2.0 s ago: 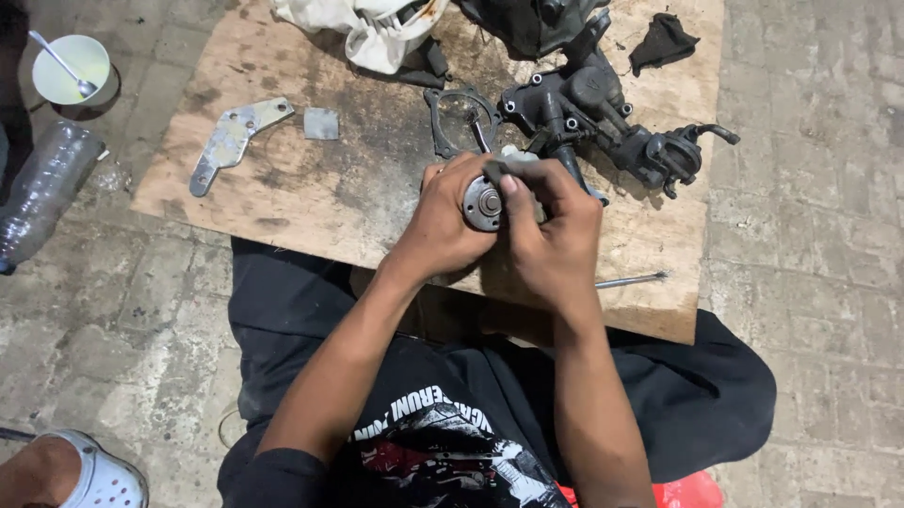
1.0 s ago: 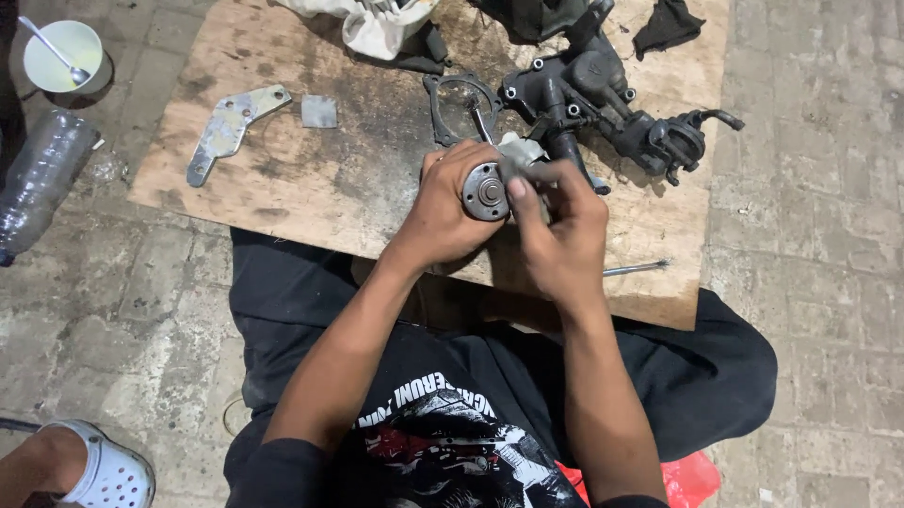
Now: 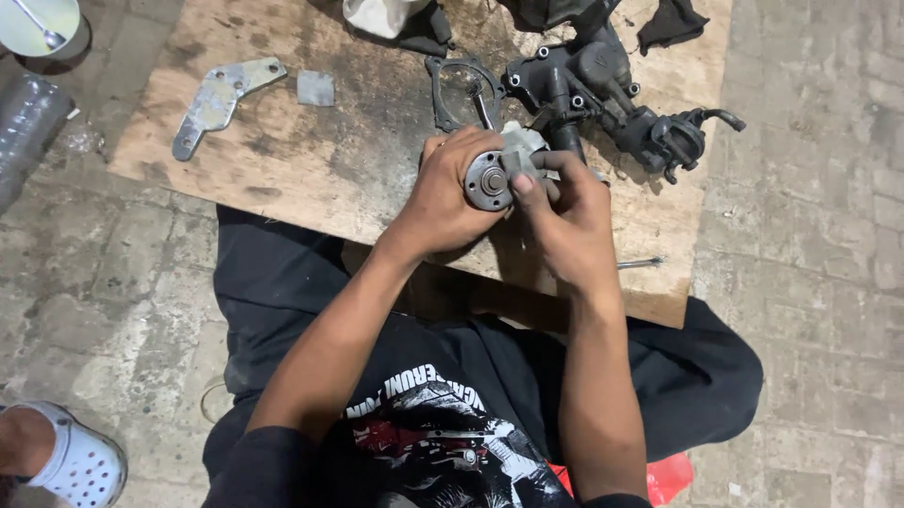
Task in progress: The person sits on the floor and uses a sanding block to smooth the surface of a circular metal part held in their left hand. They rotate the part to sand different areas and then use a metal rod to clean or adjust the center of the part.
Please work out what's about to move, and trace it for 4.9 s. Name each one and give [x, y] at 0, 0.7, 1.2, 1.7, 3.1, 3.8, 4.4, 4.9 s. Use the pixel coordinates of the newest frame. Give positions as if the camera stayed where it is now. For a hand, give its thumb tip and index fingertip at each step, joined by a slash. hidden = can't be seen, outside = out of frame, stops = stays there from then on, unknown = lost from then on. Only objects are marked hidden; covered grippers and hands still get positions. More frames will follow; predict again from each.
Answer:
folded gray sandpaper: [517, 162] [492, 118] [487, 117] [489, 119] [495, 119] [516, 150] [529, 179] [535, 179]
right hand: [521, 180]/[524, 167] [499, 130]/[516, 109] [491, 131]/[505, 116] [491, 137]/[506, 126] [498, 134]/[511, 138] [511, 170]/[525, 176] [530, 198]/[544, 197] [537, 190]/[541, 186]

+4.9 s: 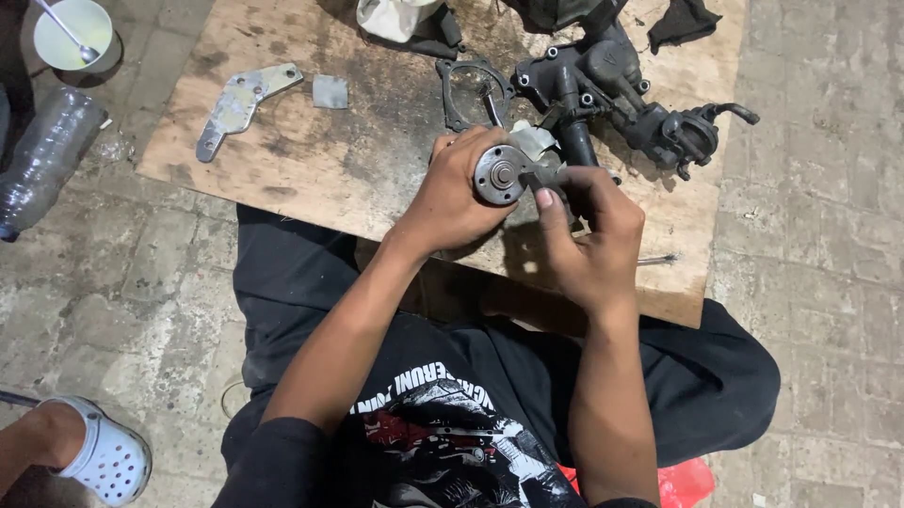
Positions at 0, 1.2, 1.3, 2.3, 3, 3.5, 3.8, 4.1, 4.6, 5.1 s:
folded gray sandpaper: [541, 178] [554, 168] [550, 170] [524, 174] [533, 207] stops
thin metal rod: [647, 261] [647, 261] [647, 261] [647, 261] [647, 261] [600, 265] [651, 197] [660, 203] [594, 192] [595, 184]
left hand: [524, 197]/[516, 166] [523, 214]/[524, 147] [525, 214]/[524, 149] [495, 210]/[527, 151] [520, 207]/[520, 148] [525, 208]/[524, 147] [527, 205]/[524, 153] stops
right hand: [542, 188]/[546, 184] [554, 178]/[561, 158] [550, 177]/[555, 169] [536, 193]/[519, 166] [658, 243]/[652, 209] [616, 282]/[621, 259] [654, 213]/[651, 228] [624, 199]/[626, 204] [555, 170]/[554, 180] [576, 165]/[573, 184]

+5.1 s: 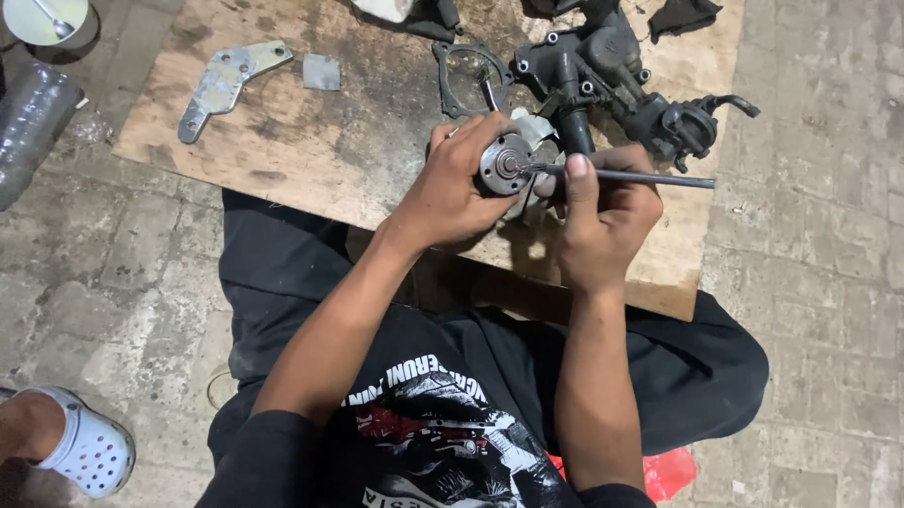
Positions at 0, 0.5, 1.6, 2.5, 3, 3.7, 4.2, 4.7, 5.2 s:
thin metal rod: [619, 175] [622, 172] [614, 194] [607, 170] [600, 170] [679, 101] [617, 112] [617, 129] [569, 161]
small white-handled brush: [490, 96] [490, 96] [490, 96] [490, 96] [490, 96] [490, 96] [490, 96] [491, 98] [534, 63]
left hand: [526, 194]/[523, 144] [526, 193]/[524, 146] [521, 202]/[523, 141] [519, 195]/[516, 143] [513, 193]/[517, 137] [518, 198]/[520, 143] [510, 203]/[519, 151] [513, 199]/[520, 147] [511, 196]/[515, 144]
right hand: [577, 154]/[572, 173] [589, 155]/[588, 160] [577, 161]/[575, 185] [561, 153]/[562, 161] [550, 152]/[559, 163] [622, 85]/[628, 133] [497, 112]/[502, 97] [505, 118]/[510, 102] [540, 88]/[543, 54]

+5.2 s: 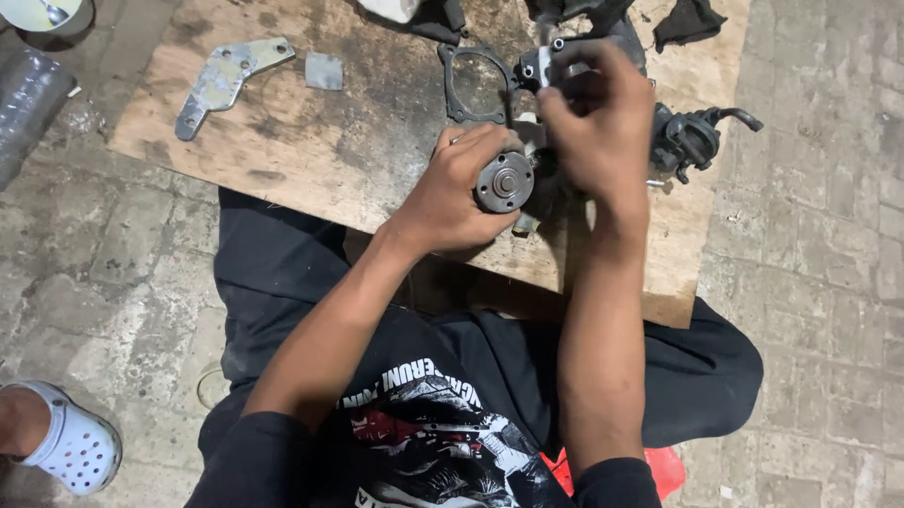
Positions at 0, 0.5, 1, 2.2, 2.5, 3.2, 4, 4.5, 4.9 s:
metal pump part with round flange: [500, 185] [504, 183] [505, 179] [507, 163] [509, 168] [507, 167] [530, 140] [530, 168] [546, 183]
small white-handled brush: [545, 73] [652, 151] [591, 192] [607, 183] [595, 191] [589, 186] [628, 103] [566, 24] [549, 37]
left hand: [516, 206]/[524, 154] [528, 205]/[527, 163] [530, 203]/[528, 161] [526, 198]/[527, 144] [527, 197]/[529, 152] [524, 198]/[526, 150] [508, 187]/[513, 106] [522, 197]/[512, 138] [533, 217]/[531, 152]
right hand: [549, 98]/[555, 65] [682, 118]/[636, 146] [610, 145]/[565, 204] [626, 131]/[584, 207] [613, 142]/[570, 188] [617, 138]/[570, 205] [672, 35]/[625, 92] outside/[548, 9] [465, 33]/outside

